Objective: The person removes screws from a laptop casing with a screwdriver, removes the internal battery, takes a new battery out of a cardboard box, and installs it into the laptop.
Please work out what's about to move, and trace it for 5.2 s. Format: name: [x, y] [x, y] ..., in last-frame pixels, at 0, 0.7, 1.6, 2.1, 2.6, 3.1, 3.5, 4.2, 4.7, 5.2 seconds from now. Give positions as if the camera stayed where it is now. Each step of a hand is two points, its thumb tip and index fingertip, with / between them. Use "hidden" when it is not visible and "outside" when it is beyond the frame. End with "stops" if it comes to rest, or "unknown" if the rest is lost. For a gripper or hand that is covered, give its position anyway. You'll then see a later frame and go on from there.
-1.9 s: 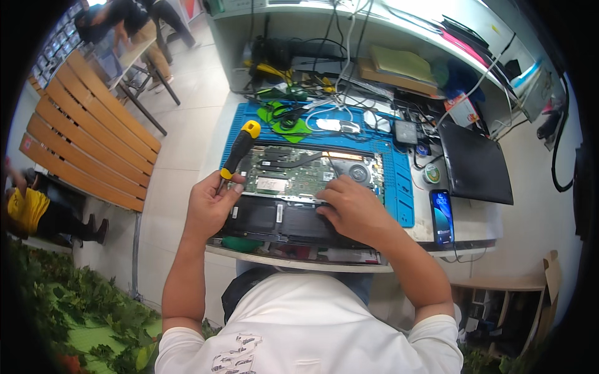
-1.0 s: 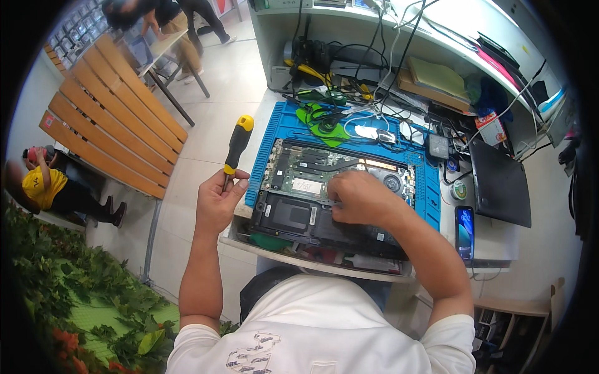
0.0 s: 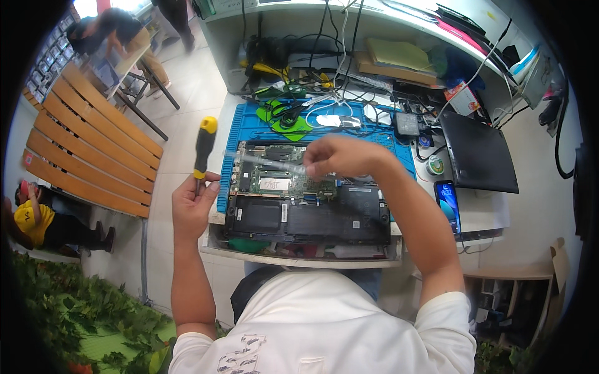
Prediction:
yellow and black screwdriver: [203, 154] [239, 114] [267, 108] [264, 102] [272, 45] [309, 138] [234, 179] [255, 250] [252, 245] [253, 239]
thin metal bracket strip: [268, 163] [304, 102] [306, 107] stops
left hand: [217, 183]/[217, 178] [227, 134]/[230, 134] [249, 127]/[250, 113] [252, 112]/[254, 98] [286, 78]/[283, 48] [324, 166]/[290, 75] [245, 189]/[224, 125] [269, 263]/[283, 221] [259, 260]/[281, 221] [260, 253]/[281, 218]
right hand: [310, 174]/[311, 172] [325, 111]/[326, 108] [383, 228]/[394, 182] [384, 229]/[388, 202] [394, 211]/[387, 201] [370, 229]/[382, 193] [365, 244]/[381, 190] [358, 244]/[381, 188] [356, 243]/[379, 187] [369, 213]/[380, 186]

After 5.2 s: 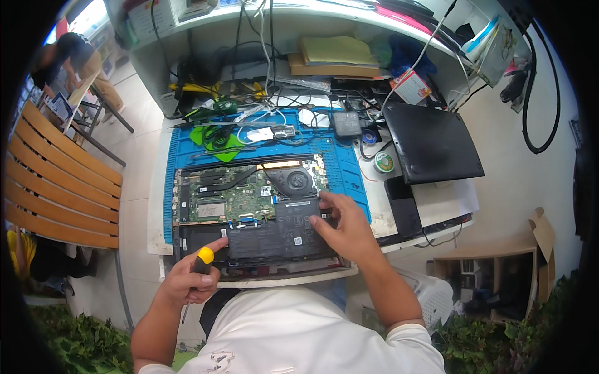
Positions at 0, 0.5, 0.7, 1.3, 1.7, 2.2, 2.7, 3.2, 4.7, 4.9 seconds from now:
yellow and black screwdriver: [199, 267] [197, 268] [196, 273] [194, 267] [133, 174] [286, 124] [304, 139] [301, 140] [327, 142] [328, 137]
left hand: [207, 281]/[224, 242] [204, 281]/[222, 245] [203, 286]/[223, 251] [200, 281]/[223, 254] [126, 177]/[155, 134] [308, 145]/[278, 75] [323, 160]/[305, 100] [319, 157]/[302, 100] [339, 162]/[341, 119] [337, 170]/[335, 141]
right hand: [313, 224]/[322, 194] [322, 225]/[324, 197] [309, 248]/[323, 199] [312, 258]/[317, 203] [312, 222]/[324, 196] [311, 219]/[324, 193] [316, 217]/[326, 196] [317, 217]/[325, 195] [340, 150]/[355, 119] [325, 144]/[336, 111]

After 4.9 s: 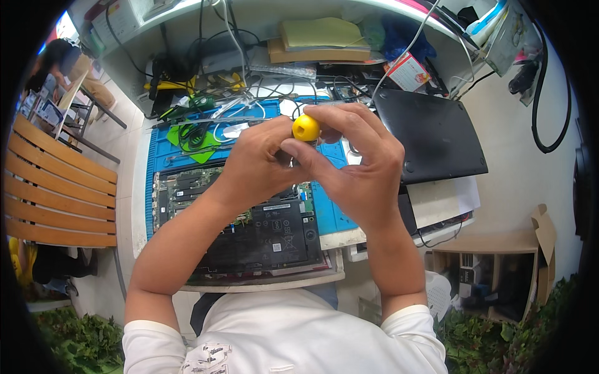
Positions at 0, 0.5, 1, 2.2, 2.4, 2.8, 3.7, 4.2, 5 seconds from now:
yellow and black screwdriver: [303, 136] [308, 137] [297, 131] [274, 156] [273, 152] [298, 156] [293, 141] [264, 134] [150, 160]
left hand: [318, 172]/[315, 139] [303, 182]/[303, 172] [299, 182]/[298, 173] [294, 188]/[293, 181] [294, 188]/[294, 181] [303, 188]/[296, 180] [293, 185]/[293, 171] [293, 174]/[289, 167] [210, 184]/[206, 177]
right hand: [297, 146]/[308, 106] [283, 148]/[281, 114] [280, 139]/[280, 106] [318, 233]/[300, 207] [321, 229]/[300, 206] [295, 173]/[312, 114] [265, 150]/[263, 109] [308, 188]/[310, 178] [344, 162]/[339, 159]

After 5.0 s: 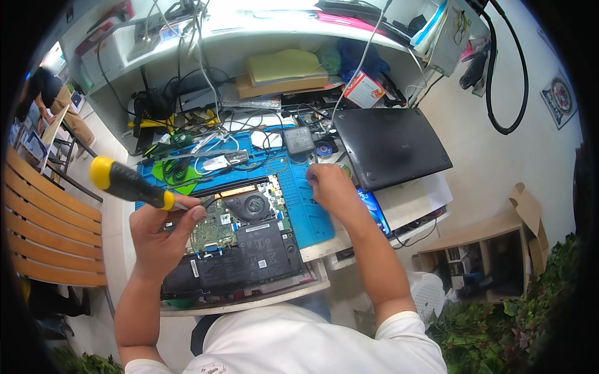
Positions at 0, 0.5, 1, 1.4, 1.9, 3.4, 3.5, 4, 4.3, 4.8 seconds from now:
yellow and black screwdriver: [145, 191] [92, 212] [131, 197] [146, 173] [149, 172] [144, 179] stops
flat brown cardboard box: [283, 86] [283, 86] [283, 86] [283, 86] [283, 86] [285, 81] [285, 81] [284, 76] [283, 104] [259, 132]
left hand: [198, 210]/[193, 205] [122, 246]/[120, 246] [134, 231]/[130, 230] [136, 203]/[133, 202] [137, 203]/[135, 201] [247, 72]/[253, 83] [248, 71]/[255, 81] [235, 71]/[241, 79] [228, 110]/[240, 118] [210, 149]/[214, 144]
right hand: [314, 182]/[310, 179] [311, 220]/[310, 205] [291, 264]/[297, 224] [287, 282]/[284, 226] [293, 276]/[291, 223] [292, 75]/[299, 77] [293, 74]/[301, 77] [304, 57]/[299, 62] [303, 86]/[293, 90] [297, 113]/[286, 114]

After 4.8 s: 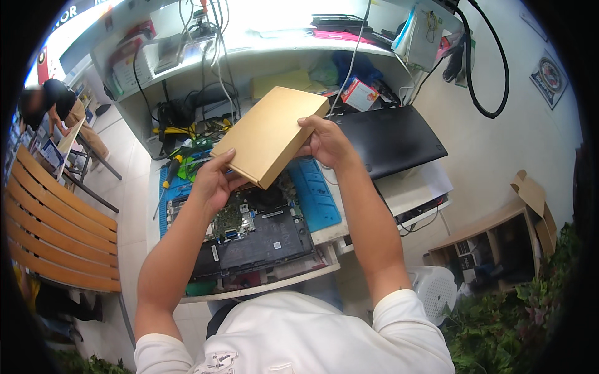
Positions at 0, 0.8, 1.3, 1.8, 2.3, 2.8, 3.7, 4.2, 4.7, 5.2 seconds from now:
flat brown cardboard box: [271, 134] [272, 155] [271, 151] [245, 143] [271, 150] [247, 152] [226, 142] [231, 162] [190, 189] [176, 239]
dark gray foam sheet: hidden hidden [269, 177] [261, 156] [287, 164] [239, 135] [230, 122] [234, 132] [184, 148] [180, 213]
black laptop battery with small slanted sticker: hidden hidden hidden hidden hidden [275, 163] [265, 174] [267, 196] [226, 223] [214, 267]
left hand: [230, 148]/[233, 147] [226, 176]/[220, 156] [235, 177]/[222, 150] [189, 149]/[190, 146] [256, 201]/[198, 129] [220, 163]/[208, 150] [183, 156]/[169, 147] [184, 161]/[174, 151] [128, 186]/[120, 175] [126, 239]/[114, 227]
right hand: [302, 116]/[293, 119] [301, 148]/[313, 125] [286, 147]/[314, 146] [290, 164]/[313, 162] [278, 156]/[309, 161] [295, 167]/[309, 164] [291, 177]/[317, 147] [295, 184]/[303, 148] [260, 199]/[257, 173] [241, 243]/[244, 226]

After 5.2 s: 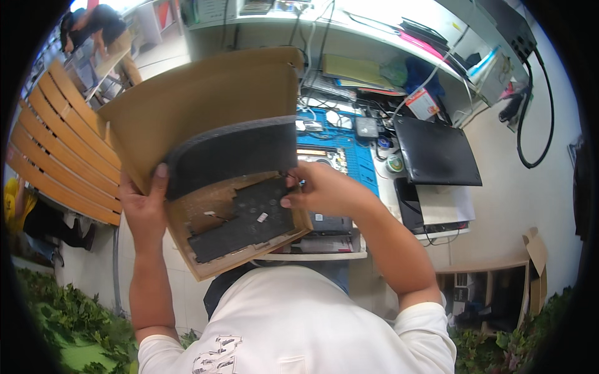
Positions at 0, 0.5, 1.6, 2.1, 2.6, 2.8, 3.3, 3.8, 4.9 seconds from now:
flat brown cardboard box: [225, 180] [226, 183] [342, 94] hidden hidden hidden hidden hidden hidden
dark gray foam sheet: [232, 155] [230, 150] [354, 32] hidden outside hidden hidden hidden hidden
black laptop battery with small slanted sticker: [248, 222] [270, 221] [412, 261] [342, 213] [310, 200] [312, 202] [344, 207] [346, 205] [267, 123]
left hand: [161, 166]/[148, 151] [163, 169]/[157, 154] [218, 43]/[205, 19] unknown
right hand: [285, 204]/[292, 188] [308, 196]/[319, 191] [446, 250]/[449, 240] [382, 197]/[381, 186] [352, 178]/[349, 169] [356, 178]/[353, 168] [385, 189]/[384, 178] [388, 189]/[392, 185] [350, 185]/[349, 176]

